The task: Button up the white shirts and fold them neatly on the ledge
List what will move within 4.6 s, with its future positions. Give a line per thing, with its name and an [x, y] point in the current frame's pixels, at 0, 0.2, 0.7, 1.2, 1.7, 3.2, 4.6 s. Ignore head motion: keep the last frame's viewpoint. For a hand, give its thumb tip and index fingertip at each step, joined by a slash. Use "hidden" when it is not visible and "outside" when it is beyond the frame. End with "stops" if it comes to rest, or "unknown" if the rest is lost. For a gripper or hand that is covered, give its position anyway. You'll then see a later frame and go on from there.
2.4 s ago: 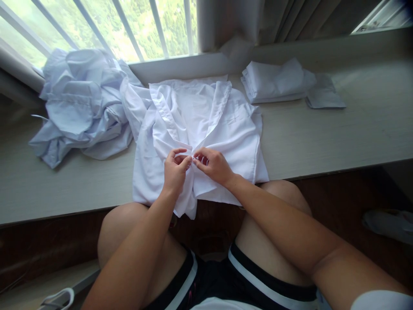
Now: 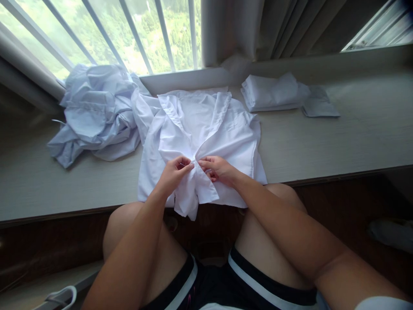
white collared button-up shirt: [197, 151] [198, 150] [200, 148] [200, 148] [202, 151] [202, 160] [199, 155]
left hand: [196, 165]/[192, 166] [197, 165]/[193, 166] [196, 158]/[192, 165] [197, 160]/[192, 165] [193, 186]/[183, 187] unknown
right hand: [197, 163]/[199, 167] [194, 166]/[197, 166] [197, 160]/[203, 166] [200, 162]/[206, 165] [202, 184]/[207, 183] [207, 172]/[206, 173] [212, 141]/[213, 147]

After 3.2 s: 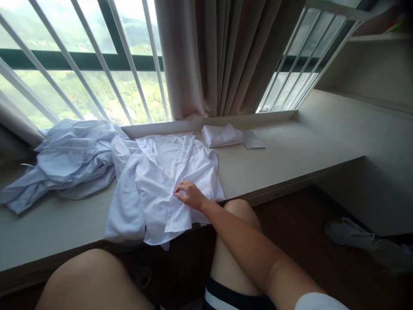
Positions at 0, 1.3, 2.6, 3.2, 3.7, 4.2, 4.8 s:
white collared button-up shirt: [170, 185] [171, 183] [168, 176] stops
right hand: [175, 195]/[174, 196] [180, 171]/[182, 175] [168, 168]/[167, 168] [169, 169]/[167, 170] [168, 171]/[168, 172] stops

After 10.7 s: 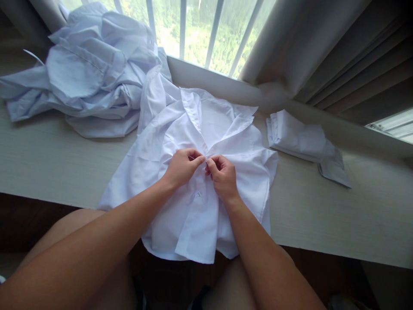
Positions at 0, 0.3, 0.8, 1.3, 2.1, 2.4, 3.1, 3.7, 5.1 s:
white collared button-up shirt: [201, 171] [201, 170] [200, 170] [200, 170] [201, 170] [201, 170] [202, 172] [199, 189] [204, 185]
left hand: [205, 157]/[205, 162] [205, 157]/[205, 162] [205, 157]/[205, 162] [204, 157]/[205, 161] [201, 158]/[200, 162] [188, 158]/[188, 156] [180, 155]/[180, 158] [188, 169]/[172, 181] [205, 161]/[204, 152]
right hand: [207, 159]/[207, 165] [208, 158]/[207, 165] [208, 159]/[207, 165] [208, 158]/[207, 165] [211, 160]/[211, 160] [215, 163]/[214, 160] [226, 161]/[223, 163] [219, 162]/[227, 178] [223, 153]/[220, 157]

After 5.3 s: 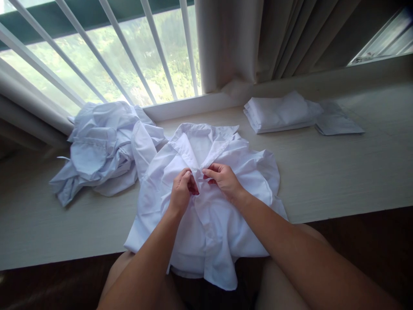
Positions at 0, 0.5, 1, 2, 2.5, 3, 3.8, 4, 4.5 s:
left hand: [194, 172]/[195, 178] [201, 173]/[196, 172] [190, 173]/[188, 173] [198, 173]/[198, 175] stops

